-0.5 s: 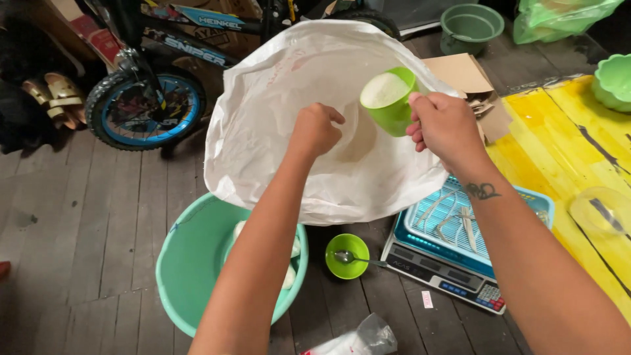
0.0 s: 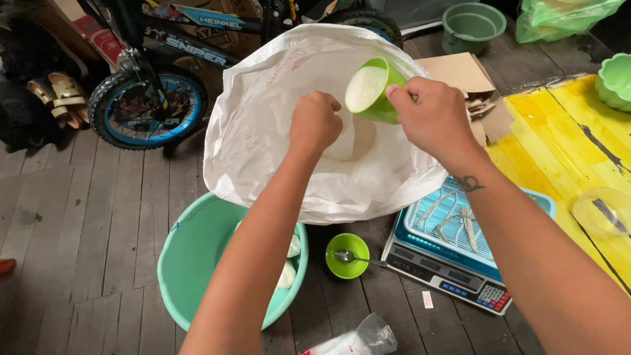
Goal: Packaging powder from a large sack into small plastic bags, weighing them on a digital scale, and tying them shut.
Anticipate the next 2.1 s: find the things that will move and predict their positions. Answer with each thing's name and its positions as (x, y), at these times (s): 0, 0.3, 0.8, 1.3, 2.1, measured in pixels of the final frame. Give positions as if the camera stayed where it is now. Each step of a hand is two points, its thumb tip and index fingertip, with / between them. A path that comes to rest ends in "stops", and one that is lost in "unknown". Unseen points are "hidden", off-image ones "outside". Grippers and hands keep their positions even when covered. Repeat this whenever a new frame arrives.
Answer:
green plastic mug: (377, 92) (377, 101) (368, 114) (380, 101) (375, 92)
left hand: (324, 123)/(334, 111) (328, 128)/(336, 121) (319, 141)/(327, 134) (321, 136)/(331, 125) (330, 130)/(338, 113)
right hand: (398, 91)/(402, 114) (401, 94)/(393, 116) (368, 144)/(380, 137) (392, 100)/(389, 120) (381, 100)/(392, 115)

